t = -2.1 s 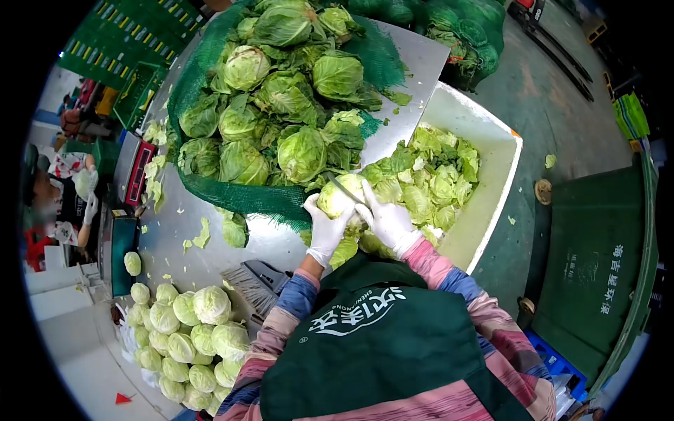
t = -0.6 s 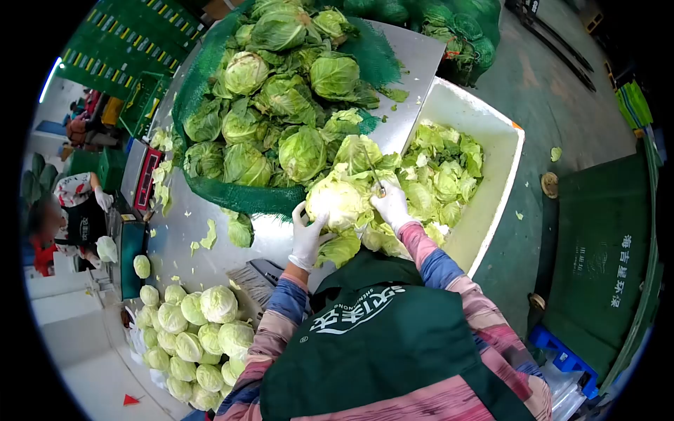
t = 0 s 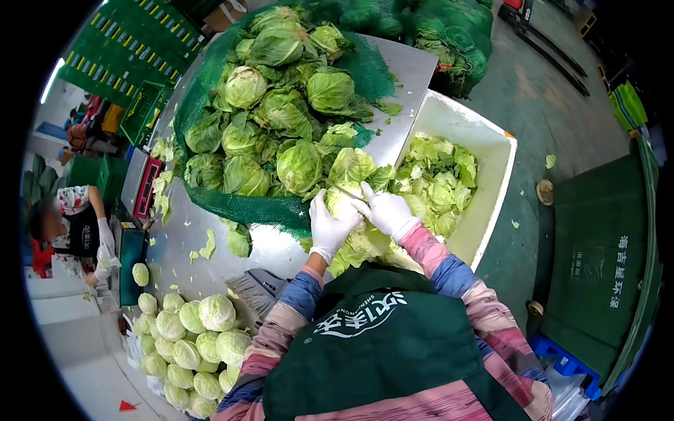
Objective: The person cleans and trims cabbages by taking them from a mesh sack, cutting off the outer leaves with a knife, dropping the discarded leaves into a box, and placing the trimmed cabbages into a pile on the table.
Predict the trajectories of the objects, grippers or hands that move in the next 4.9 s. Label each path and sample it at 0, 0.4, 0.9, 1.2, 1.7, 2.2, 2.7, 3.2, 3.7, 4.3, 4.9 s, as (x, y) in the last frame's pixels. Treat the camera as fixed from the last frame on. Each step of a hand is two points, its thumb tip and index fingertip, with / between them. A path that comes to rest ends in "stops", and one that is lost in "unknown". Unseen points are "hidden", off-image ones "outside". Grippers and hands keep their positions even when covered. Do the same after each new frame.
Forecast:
pale green cabbage: (344, 202) (344, 208) (351, 203) (351, 200) (341, 217) (344, 211) (348, 224) (351, 217) (354, 227) (340, 217) (332, 212)
knife: (353, 196) (363, 170) (374, 191) (357, 190) (364, 188) (368, 197) (374, 188) (345, 213) (388, 179) (367, 191) (376, 202)
left hand: (360, 215)/(323, 190) (345, 221)/(320, 191) (354, 214)/(321, 187) (359, 215)/(328, 185) (336, 241)/(315, 209) (360, 228)/(325, 202) (357, 248)/(329, 207) (368, 232)/(343, 206) (367, 249)/(335, 215) (333, 227)/(327, 213) (313, 217)/(328, 210)
right hand: (354, 204)/(364, 185) (368, 185)/(376, 185) (380, 202)/(386, 184) (360, 194)/(368, 178) (358, 192)/(369, 188) (359, 206)/(371, 184) (375, 196)/(388, 195) (360, 218)/(356, 189) (390, 176)/(391, 177) (359, 203)/(372, 199) (366, 219)/(368, 193)

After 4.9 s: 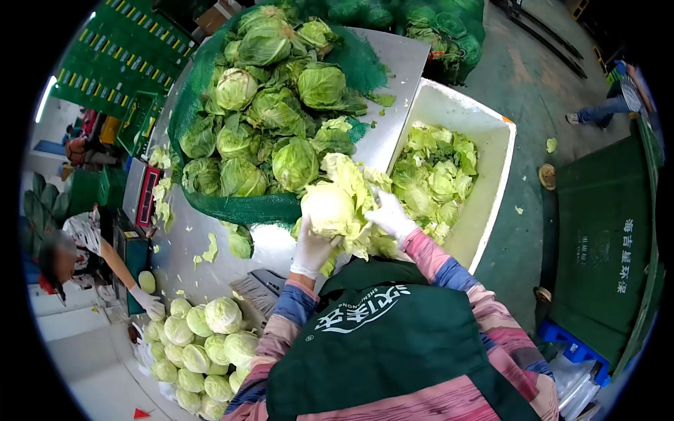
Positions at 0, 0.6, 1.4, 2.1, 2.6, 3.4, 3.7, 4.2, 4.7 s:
pale green cabbage: (329, 208) (306, 208) (205, 243) (158, 312) stops
leafy green cabbage: (295, 163) (295, 163) (295, 163) (291, 166) (350, 170) (349, 179) (354, 174) (358, 184) (338, 210)
knife: (374, 196) (343, 173) (370, 207) (346, 227) (395, 149) (371, 172) (362, 171) (373, 174) (386, 176)
left hand: (311, 215)/(326, 207) (280, 208)/(310, 194) (209, 244)/(210, 229) (277, 155)/(271, 157) (354, 191)/(320, 153) (364, 189)/(324, 164) (367, 191)/(329, 163) (372, 202)/(336, 171) (337, 203)/(322, 207)
right hand: (365, 214)/(366, 187) (322, 191)/(333, 142) (370, 213)/(375, 212) (354, 243)/(345, 225) (391, 170)/(394, 167) (379, 188)/(384, 184) (379, 184)/(383, 183) (383, 189)/(383, 181) (386, 198)/(386, 184)

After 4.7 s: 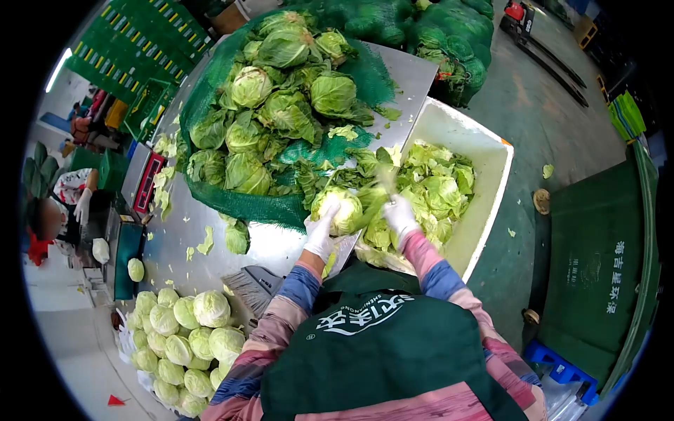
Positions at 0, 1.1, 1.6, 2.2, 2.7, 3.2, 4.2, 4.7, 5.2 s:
leafy green cabbage: (339, 212) (355, 214) (348, 214) (338, 220) (348, 207) (340, 218) (353, 204) (348, 215) (335, 213)
knife: (386, 185) (385, 187) (374, 197) (379, 199) (357, 200) (382, 189) (349, 199) (387, 184) (364, 183)
left hand: (338, 205)/(322, 209) (358, 221)/(340, 201) (345, 222)/(332, 209) (340, 218)/(333, 217) (361, 227)/(332, 189) (346, 243)/(320, 201) (359, 228)/(335, 187) (357, 237)/(322, 205) (344, 230)/(314, 209)
right hand: (385, 206)/(386, 193) (382, 189)/(388, 193) (360, 202)/(372, 198) (375, 204)/(386, 199) (357, 206)/(369, 188) (375, 197)/(385, 200) (356, 211)/(371, 191) (383, 184)/(387, 183) (350, 196)/(364, 184)

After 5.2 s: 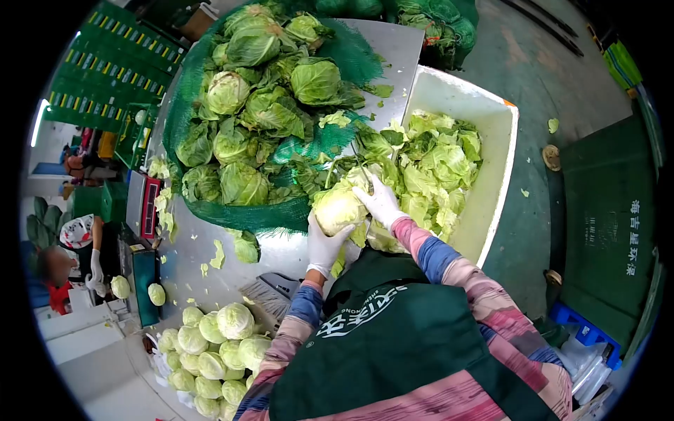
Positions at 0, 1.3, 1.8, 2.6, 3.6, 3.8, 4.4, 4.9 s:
leafy green cabbage: (339, 209) (338, 222) (344, 227) (336, 222) (333, 280) (334, 320) (411, 384) (396, 400)
knife: (364, 172) (342, 186) (357, 192) (367, 193) (395, 261) (413, 277) (465, 345) (441, 350)
left hand: (351, 226)/(317, 208) (346, 246)/(317, 217) (337, 223)/(336, 221) (344, 235)/(321, 209) (347, 295)/(316, 266) (350, 333)/(315, 308) (420, 393)/(395, 377) (407, 407)/(380, 395)
right hand: (352, 189)/(365, 172) (336, 205)/(356, 197) (349, 204)/(362, 198) (375, 200)/(381, 188) (397, 273)/(399, 271) (412, 292)/(415, 290) (464, 356)/(467, 351) (443, 361)/(446, 356)

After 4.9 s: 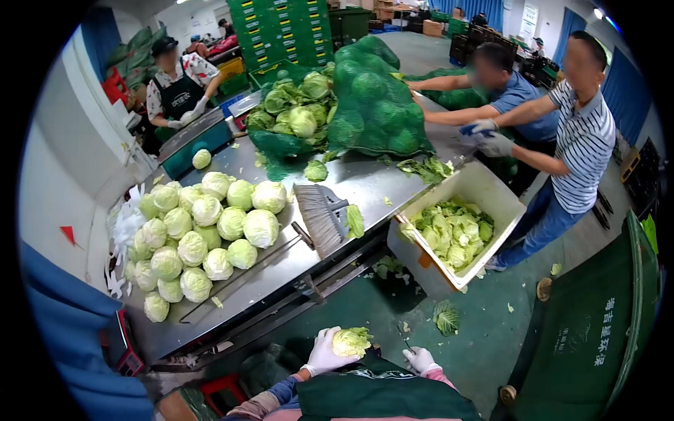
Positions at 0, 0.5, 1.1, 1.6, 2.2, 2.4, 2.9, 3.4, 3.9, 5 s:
leafy green cabbage: (351, 342) (325, 300) (395, 211) (418, 176) (411, 178) (409, 179) (411, 182) (410, 179) (405, 176) (403, 167)
knife: (405, 340) (385, 308) (423, 248) (435, 190) (432, 182) (431, 185) (422, 173) (439, 179) (433, 183) (453, 208)
left hand: (357, 358)/(338, 328) (332, 314)/(316, 285) (400, 223)/(386, 197) (418, 188)/(410, 164) (415, 188)/(402, 164) (410, 189)/(400, 167) (409, 193)/(403, 166) (410, 190)/(401, 166) (410, 183)/(400, 169) (402, 159)/(401, 167)
right hand: (403, 351)/(405, 353) (385, 324)/(388, 316) (420, 262)/(420, 260) (435, 192)/(434, 196) (428, 181)/(432, 191) (430, 186)/(438, 189) (418, 173)/(421, 176) (428, 177)/(439, 176) (426, 183)/(429, 186) (453, 197)/(457, 205)

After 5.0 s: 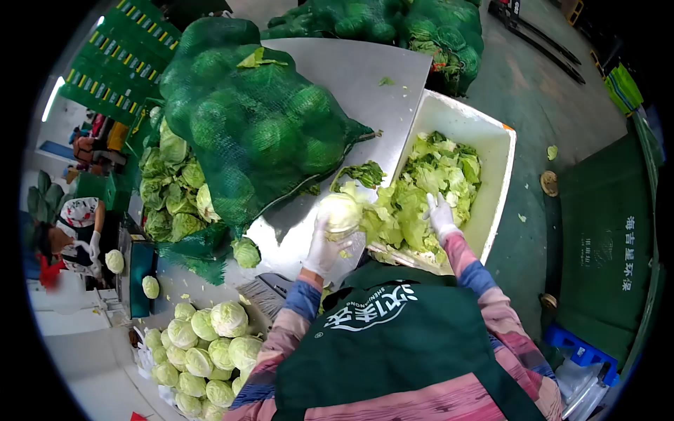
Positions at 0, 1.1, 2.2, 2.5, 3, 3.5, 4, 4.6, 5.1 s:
leafy green cabbage: (339, 214) (333, 216) (330, 216) (336, 223) (322, 226) (259, 247) (138, 250) stops
whitish cabbage: (207, 203) (207, 203) (207, 203) (207, 203) (207, 203) (207, 203) (207, 203) (218, 202) (194, 243)
knife: (431, 205) (360, 196) (328, 229) (343, 208) (333, 191) (396, 191) (366, 210) (349, 225) (352, 229)
left hand: (330, 213)/(336, 206) (303, 216)/(342, 204) (299, 205)/(332, 197) (311, 210)/(343, 205) (294, 218)/(332, 206) (244, 255)/(262, 238) (181, 276)/(197, 262) (203, 189)/(219, 191) (174, 250)/(190, 230)
right hand: (426, 195)/(434, 193) (345, 211)/(350, 184) (347, 233)/(335, 193) (356, 219)/(349, 191) (341, 217)/(344, 172) (393, 204)/(396, 206) (380, 227)/(379, 213) (362, 244)/(367, 234) (362, 246)/(365, 234)

